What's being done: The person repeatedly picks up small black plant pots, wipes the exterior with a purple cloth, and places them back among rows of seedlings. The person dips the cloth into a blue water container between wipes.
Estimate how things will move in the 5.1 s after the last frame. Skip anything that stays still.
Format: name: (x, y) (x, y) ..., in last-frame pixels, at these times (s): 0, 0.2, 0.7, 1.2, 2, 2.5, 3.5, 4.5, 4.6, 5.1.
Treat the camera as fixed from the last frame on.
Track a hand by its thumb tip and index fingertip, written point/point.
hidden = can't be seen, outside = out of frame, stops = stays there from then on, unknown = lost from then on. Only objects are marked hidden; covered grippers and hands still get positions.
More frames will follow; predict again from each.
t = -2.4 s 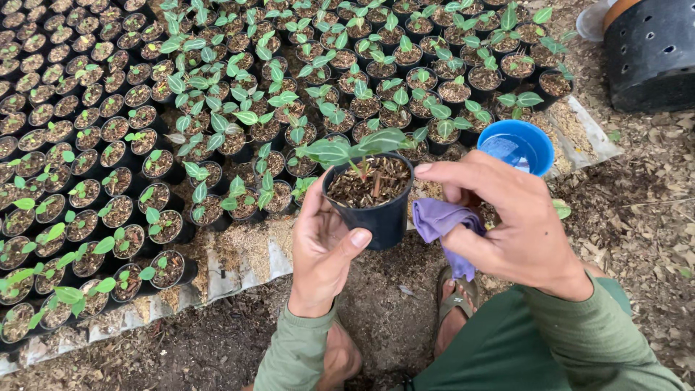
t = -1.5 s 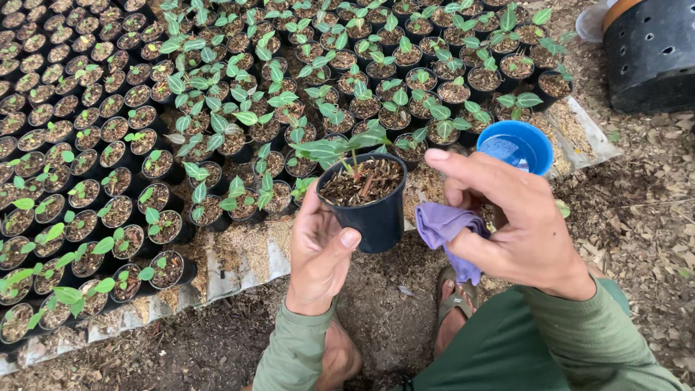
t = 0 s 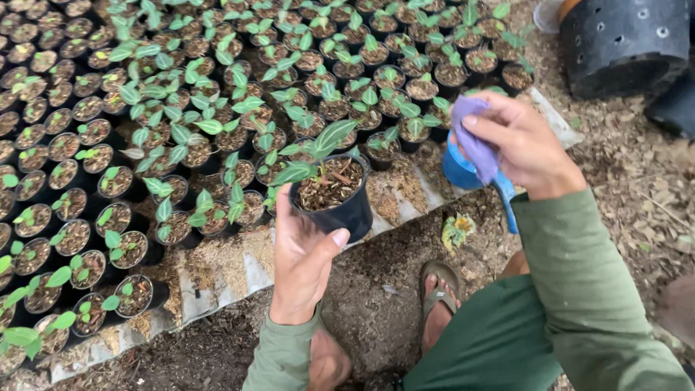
small black pot with veined-leaf seedling: (332, 198) (337, 191) (340, 183) (362, 170) (366, 185) (368, 194) (371, 181) (363, 199) (357, 197) (371, 183)
purple cloth: (474, 135) (480, 128) (468, 149) (448, 149) (416, 189) (425, 198) (404, 200) (411, 217) (400, 224) (420, 193)
left hand: (343, 236)/(301, 175) (341, 229)/(318, 168) (339, 215)/(320, 153) (364, 196)/(336, 141) (361, 207)/(344, 150) (353, 214)/(344, 157) (385, 211)/(333, 151) (354, 227)/(343, 166) (347, 222)/(340, 166) (382, 222)/(337, 150)
right hand: (470, 121)/(459, 111) (472, 121)/(467, 114) (463, 152)/(464, 141) (444, 138)/(438, 120) (420, 179)/(411, 172) (427, 187)/(422, 179) (407, 199)/(402, 188) (417, 204)/(412, 194) (407, 222)/(399, 213) (424, 179)/(419, 162)

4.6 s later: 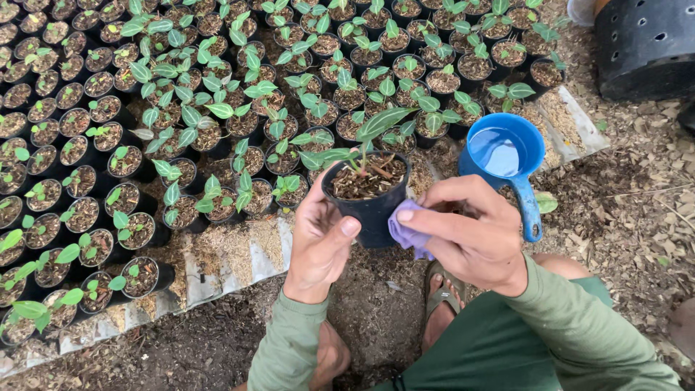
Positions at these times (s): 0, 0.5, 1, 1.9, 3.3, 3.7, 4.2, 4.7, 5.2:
small black pot with veined-leaf seedling: (367, 195) (383, 182) (372, 173) (380, 177) (376, 177) (377, 177) (338, 169) (352, 184) (292, 169)
purple cloth: (410, 227) (433, 196) (407, 209) (417, 195) (397, 205) (403, 204) (403, 221) (397, 208) (406, 179)
left hand: (355, 222)/(351, 162) (391, 224)/(350, 145) (385, 213)/(325, 146) (394, 212)/(337, 162) (387, 211)/(332, 166) (389, 211)/(333, 166) (342, 200)/(291, 152) (362, 213)/(316, 149) (312, 189)/(247, 128)
right hand: (418, 225)/(410, 216) (439, 181)/(435, 164) (413, 208)/(402, 192) (416, 183)/(421, 171) (400, 208)/(397, 194) (410, 200)/(406, 190) (410, 212)/(394, 204) (408, 201)/(392, 188) (406, 167)/(396, 153)

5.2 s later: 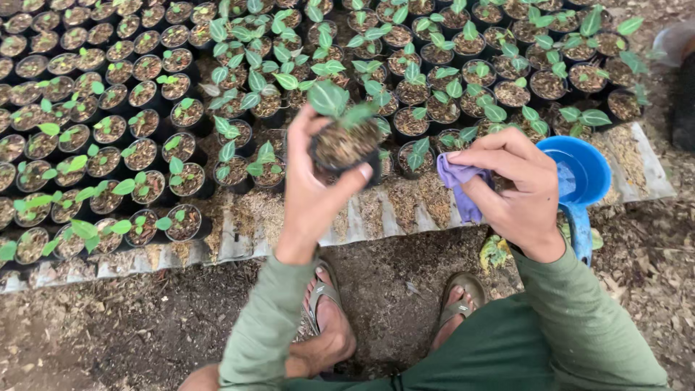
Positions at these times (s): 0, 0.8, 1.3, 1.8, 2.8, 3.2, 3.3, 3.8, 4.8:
small black pot with veined-leaf seedling: (346, 151) (247, 123) (245, 109) (229, 96) stops
purple cloth: (460, 182) (453, 176) (444, 172) (444, 169) (447, 168) (444, 167) (441, 167) (437, 165) (442, 161)
left hand: (365, 173)/(315, 102) (265, 131)/(213, 93) (272, 132)/(209, 85) (284, 148)/(236, 89) (258, 120)/(224, 95) (229, 143)/(187, 115) (241, 150)/(201, 116) (241, 148)/(207, 115) (260, 161)/(220, 108)
right hand: (462, 172)/(457, 155) (457, 167)/(446, 150) (447, 165)/(434, 147) (448, 162)/(437, 145) (450, 160)/(439, 143) (445, 160)/(435, 143) (442, 160)/(432, 142) (438, 158)/(429, 141) (442, 154)/(433, 139)

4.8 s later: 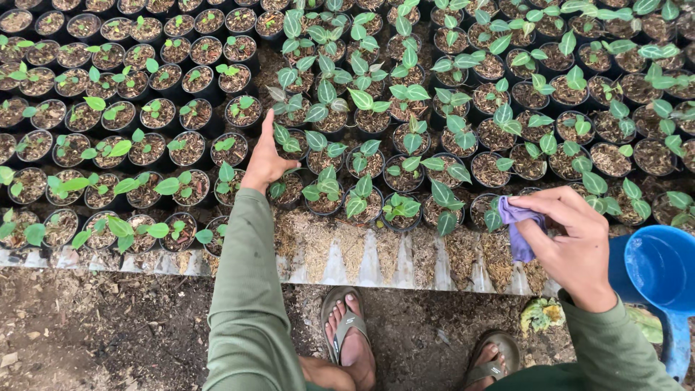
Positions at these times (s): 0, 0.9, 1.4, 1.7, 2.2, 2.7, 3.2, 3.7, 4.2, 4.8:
small black pot with veined-leaf seedling: (289, 144) (270, 108) (403, 127) (485, 155) (535, 188) (550, 218) (576, 231) (552, 237) (551, 235) (536, 228)
purple cloth: (520, 225) (531, 229) (569, 237) (627, 244) (615, 241) (583, 245) (590, 231) (593, 233) (587, 239) (594, 242)
left hand: (302, 167)/(271, 105) (283, 122)/(222, 62) (392, 142)/(355, 35) (463, 164)/(450, 59) (497, 176)/(503, 83) (504, 211)/(516, 107) (528, 222)/(536, 116) (503, 227)/(510, 119) (503, 224)/(509, 128) (491, 213)/(498, 137)
right hand: (520, 216)/(515, 198) (531, 221)/(529, 200) (573, 227)/(575, 206) (627, 230)/(636, 207) (617, 234)/(615, 221) (579, 233)/(572, 219) (575, 237)/(577, 221) (590, 211)/(571, 229) (586, 212)/(570, 223) (580, 233)/(590, 216)

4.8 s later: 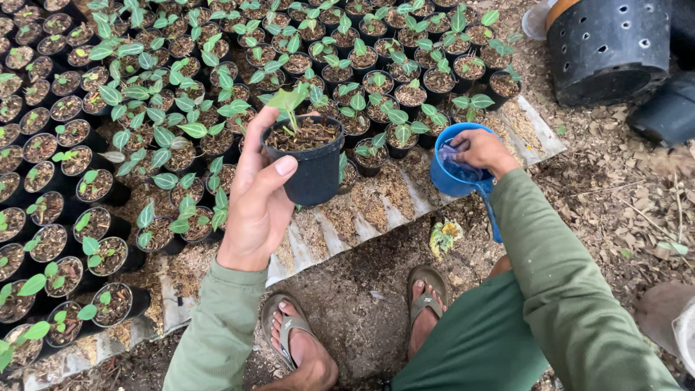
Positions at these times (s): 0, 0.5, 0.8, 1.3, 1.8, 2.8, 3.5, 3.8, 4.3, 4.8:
purple cloth: (458, 161) (456, 158) (463, 158) (459, 159) (459, 159) (456, 155) (456, 160) (458, 159) (463, 134) (413, 165)
left hand: (287, 164)/(278, 107) (290, 167)/(281, 112) (293, 168)/(281, 104) (292, 167)/(279, 102) (290, 168)/(281, 108) (291, 168)/(284, 112) (292, 166)/(283, 110) (300, 169)/(287, 105) (317, 174)/(291, 103) (290, 154)/(288, 107)
right hand: (444, 158)/(447, 143) (452, 166)/(450, 145) (456, 162)/(459, 140) (455, 164)/(460, 135) (451, 166)/(455, 152) (446, 165)/(452, 150) (435, 149)/(437, 160) (438, 157)/(440, 152) (454, 127)/(448, 123) (408, 153)/(392, 154)

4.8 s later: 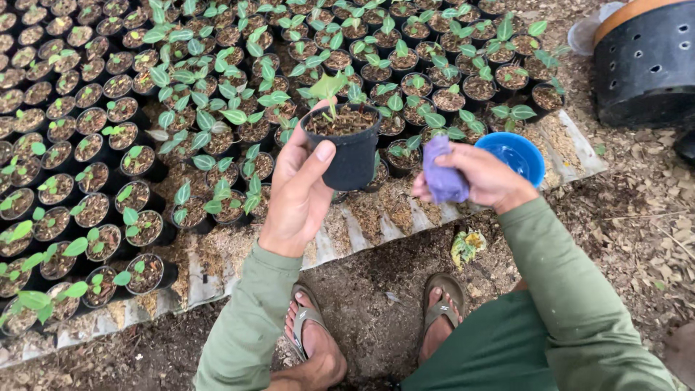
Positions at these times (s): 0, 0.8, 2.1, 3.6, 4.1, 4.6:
small black pot with veined-leaf seedling: (343, 144) (317, 134) (364, 154) (367, 157) (345, 150) (384, 153)
purple cloth: (443, 171) (377, 194) (411, 162) (386, 203) (405, 194) (434, 167)
left hand: (329, 147)/(330, 101) (301, 146)/(301, 94) (371, 178)/(340, 112) (364, 185)/(345, 119) (345, 176)/(317, 105) (377, 182)/(363, 116)
right hand: (439, 158)/(423, 157) (382, 202)/(364, 181) (404, 157)/(412, 143) (393, 204)/(387, 198) (405, 188)/(405, 179) (435, 158)/(439, 143)

